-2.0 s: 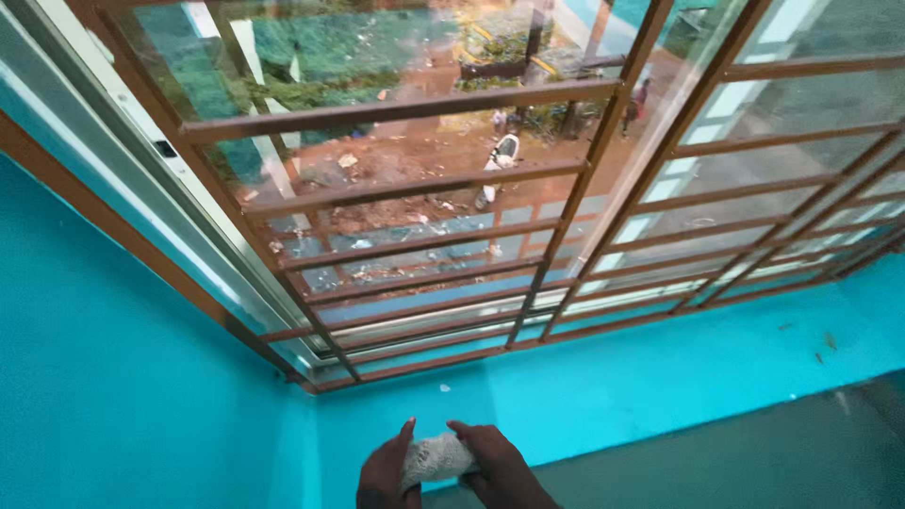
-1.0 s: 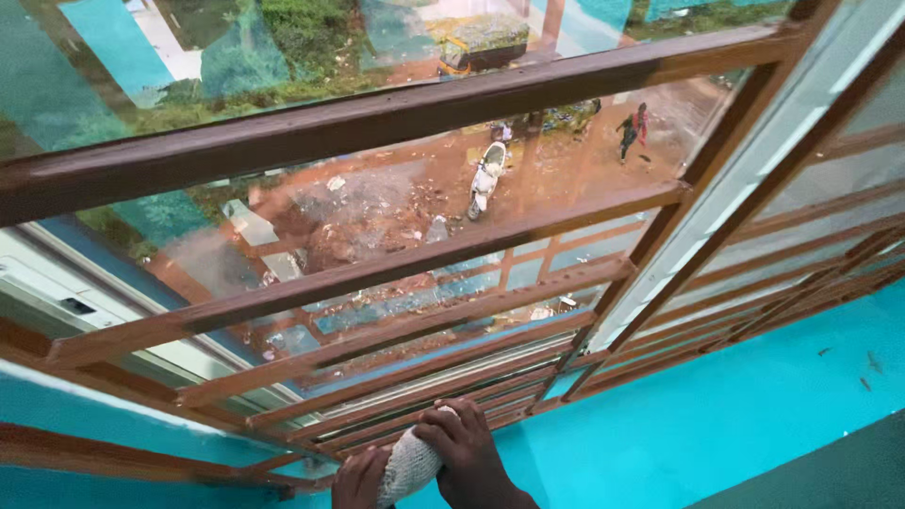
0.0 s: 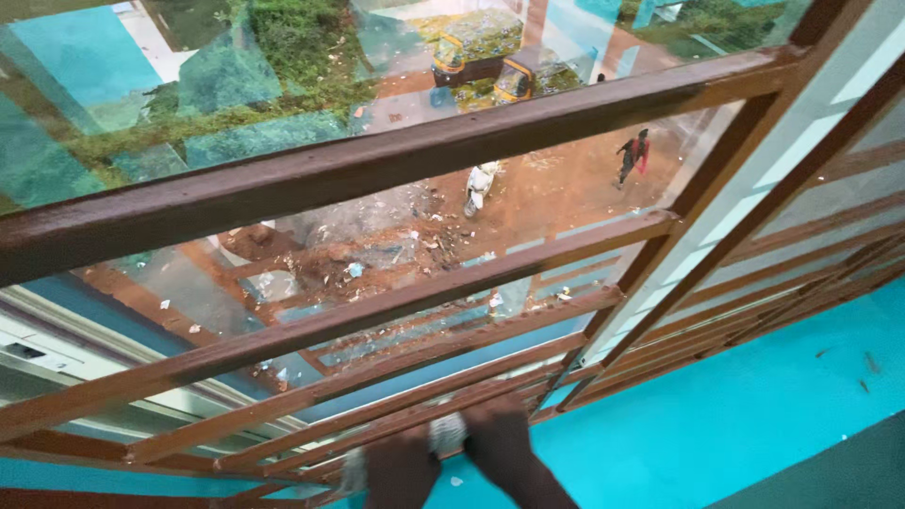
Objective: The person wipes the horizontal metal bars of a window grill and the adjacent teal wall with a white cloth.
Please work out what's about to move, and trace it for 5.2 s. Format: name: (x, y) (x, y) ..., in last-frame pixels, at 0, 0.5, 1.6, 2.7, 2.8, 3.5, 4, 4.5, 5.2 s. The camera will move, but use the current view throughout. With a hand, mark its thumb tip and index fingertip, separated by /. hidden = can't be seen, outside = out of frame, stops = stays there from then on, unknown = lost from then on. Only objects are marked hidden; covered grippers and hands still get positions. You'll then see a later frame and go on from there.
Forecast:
white knitted cloth: (444, 434) (475, 428) (522, 407) (513, 415) (511, 413) (376, 455) (409, 461) (409, 451) (496, 428)
left hand: (426, 453)/(426, 431) (458, 447)/(457, 424) (511, 420)/(509, 399) (489, 426)/(487, 414) (498, 425)/(493, 404) (365, 477)/(362, 427) (386, 487)/(387, 443) (394, 460)/(392, 452) (480, 440)/(479, 419)
right hand: (469, 432)/(469, 421) (491, 424)/(493, 412) (528, 399)/(532, 383) (510, 410)/(511, 391) (513, 410)/(512, 386) (391, 452)/(381, 425) (435, 463)/(415, 428) (431, 437)/(430, 432) (506, 416)/(503, 399)

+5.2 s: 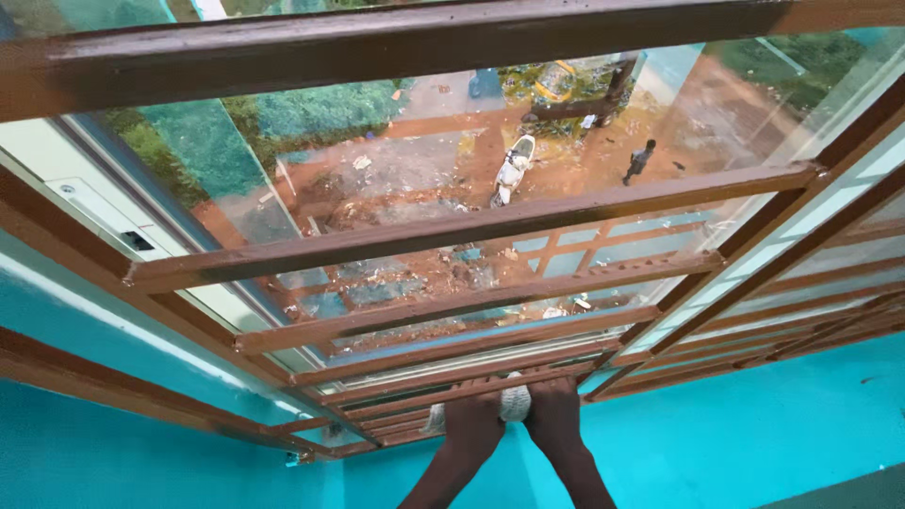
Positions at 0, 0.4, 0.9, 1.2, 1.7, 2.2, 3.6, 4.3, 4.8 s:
white knitted cloth: (512, 403) (412, 414) (515, 392) (513, 399) (399, 417) (520, 392) (430, 407) (477, 407) (420, 415)
left hand: (494, 412)/(496, 392) (403, 422)/(400, 402) (498, 400)/(498, 379) (494, 412)/(497, 383) (390, 424)/(387, 404) (504, 402)/(504, 382) (413, 412)/(414, 401) (458, 405)/(459, 385) (408, 412)/(405, 388)
right hand: (524, 394)/(523, 377) (420, 411)/(422, 400) (516, 391)/(519, 383) (522, 396)/(519, 382) (410, 411)/(410, 397) (525, 388)/(524, 374) (453, 400)/(450, 398) (502, 396)/(500, 389) (444, 407)/(445, 408)

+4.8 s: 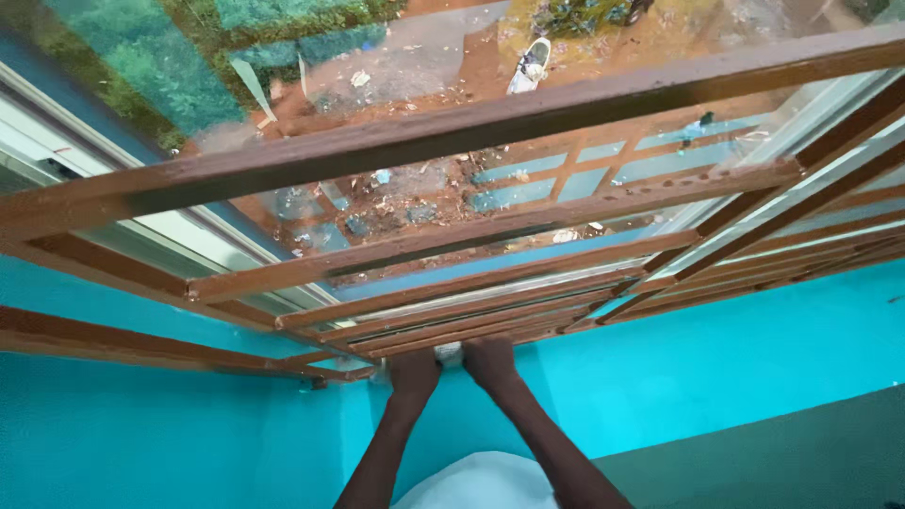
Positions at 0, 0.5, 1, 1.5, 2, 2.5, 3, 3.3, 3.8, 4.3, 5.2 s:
white knitted cloth: (447, 355) (535, 330) (466, 337) (405, 366) (414, 377) (401, 370) (425, 369) (423, 369) (460, 359) (527, 349) (480, 348)
left hand: (435, 352)/(431, 329) (516, 332)/(517, 311) (452, 346)/(453, 322) (403, 378)/(367, 344) (421, 397)/(397, 353) (421, 380)/(422, 367) (423, 381)/(417, 378) (430, 388)/(421, 374) (450, 385)/(447, 357) (517, 361)/(516, 354) (473, 376)/(473, 352)
right hand: (471, 347)/(472, 348) (551, 321)/(547, 311) (483, 340)/(474, 318) (437, 384)/(428, 342) (433, 385)/(429, 344) (428, 392)/(406, 365) (434, 395)/(424, 369) (437, 390)/(430, 358) (475, 365)/(471, 349) (539, 353)/(535, 343) (500, 349)/(493, 334)

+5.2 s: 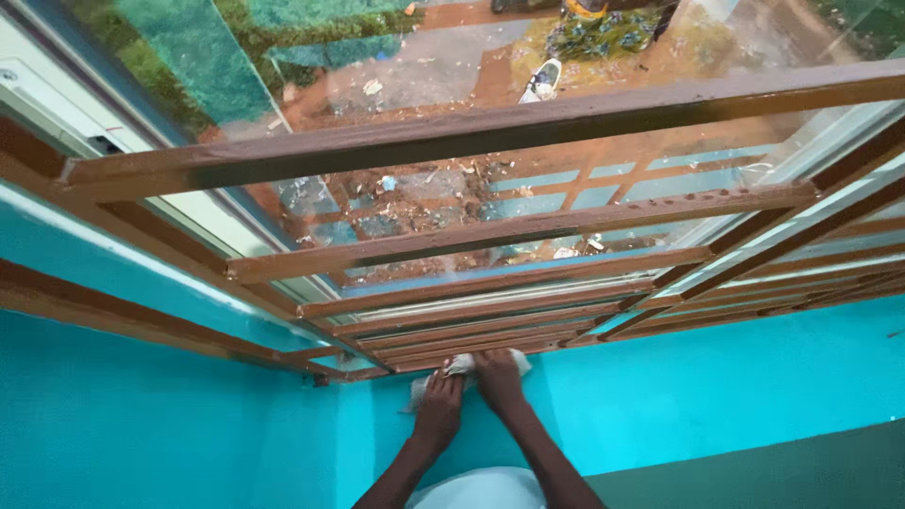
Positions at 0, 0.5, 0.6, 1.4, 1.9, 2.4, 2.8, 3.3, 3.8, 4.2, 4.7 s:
white knitted cloth: (462, 366) (483, 375) (455, 376) (474, 374) (450, 376) (420, 377) (423, 382) (392, 326) (501, 306) (343, 333) (535, 295)
left hand: (453, 395)/(455, 369) (456, 381)/(451, 382) (426, 376)/(422, 383) (459, 382)/(464, 362) (436, 386)/(441, 374) (402, 390)/(407, 377) (387, 415)/(402, 386) (384, 343)/(381, 300) (488, 322)/(482, 306) (335, 342)/(342, 322) (519, 312)/(509, 309)
right hand: (482, 368)/(476, 352) (505, 373)/(505, 357) (479, 377)/(478, 362) (489, 375)/(486, 361) (462, 377)/(459, 368) (441, 393)/(432, 384) (466, 410)/(454, 380) (407, 332)/(405, 296) (503, 309)/(510, 279) (351, 339)/(354, 313) (523, 300)/(533, 279)

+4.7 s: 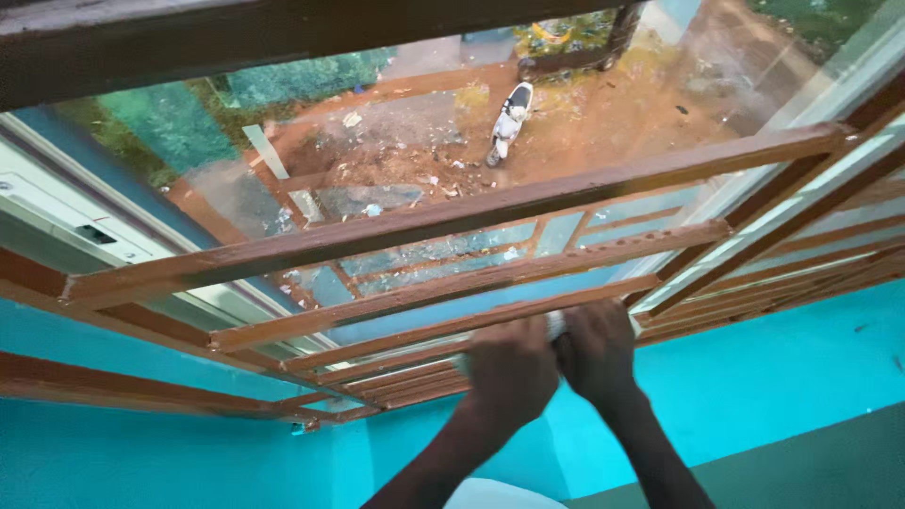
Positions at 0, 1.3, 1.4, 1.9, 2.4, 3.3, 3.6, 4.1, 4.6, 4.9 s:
white knitted cloth: (554, 327) (386, 370) (399, 375) (563, 365) (425, 373) (530, 332) (410, 351) (340, 371) (620, 335) (571, 352)
left hand: (540, 345)/(530, 343) (368, 385)/(373, 339) (385, 386)/(388, 349) (533, 384)/(536, 362) (401, 396)/(415, 352) (526, 346)/(515, 316) (408, 367)/(394, 334) (326, 380)/(328, 344) (558, 363)/(592, 321) (561, 366)/(574, 338)
right hand: (543, 333)/(551, 311) (400, 376)/(390, 333) (421, 385)/(406, 340) (566, 363)/(569, 334) (442, 365)/(441, 342) (526, 328)/(530, 297) (402, 353)/(416, 320) (342, 371)/(341, 335) (636, 349)/(644, 320) (570, 353)/(581, 325)

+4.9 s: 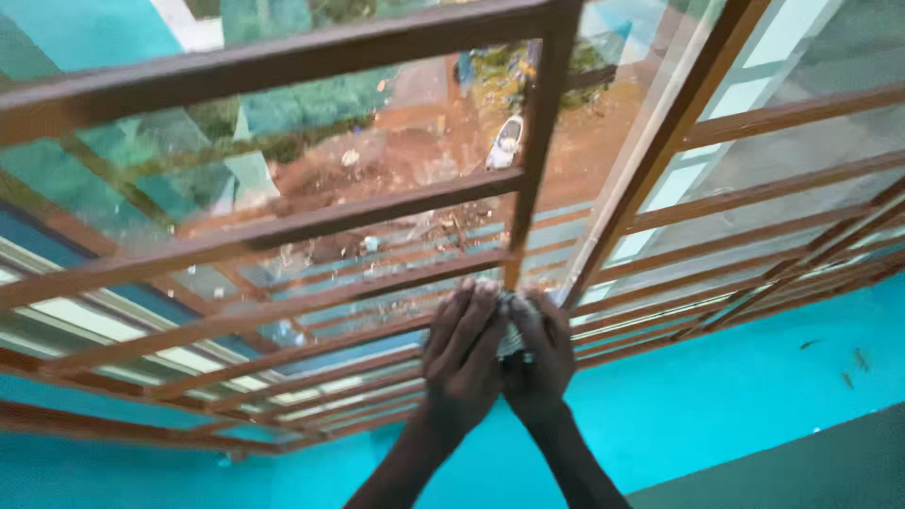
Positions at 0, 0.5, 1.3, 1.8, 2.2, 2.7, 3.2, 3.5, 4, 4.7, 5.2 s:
white knitted cloth: (508, 322) (410, 383) (488, 422) (502, 337) (545, 342) (627, 315) (477, 342) (575, 322) (523, 329) (587, 324) (559, 360)
left hand: (495, 335)/(502, 306) (428, 412)/(439, 379) (466, 443)/(475, 424) (478, 354)/(484, 316) (542, 350)/(531, 318) (596, 329)/(596, 310) (470, 358)/(460, 319) (547, 339)/(545, 324) (510, 354)/(500, 329) (563, 342)/(557, 323) (530, 395)/(554, 353)
right hand: (512, 325)/(521, 298) (447, 382)/(440, 362) (527, 432)/(515, 399) (514, 345)/(504, 307) (549, 354)/(558, 321) (625, 322)/(628, 287) (493, 343)/(488, 312) (584, 330)/(578, 295) (537, 330)/(533, 297) (597, 327)/(591, 298) (569, 370)/(568, 353)

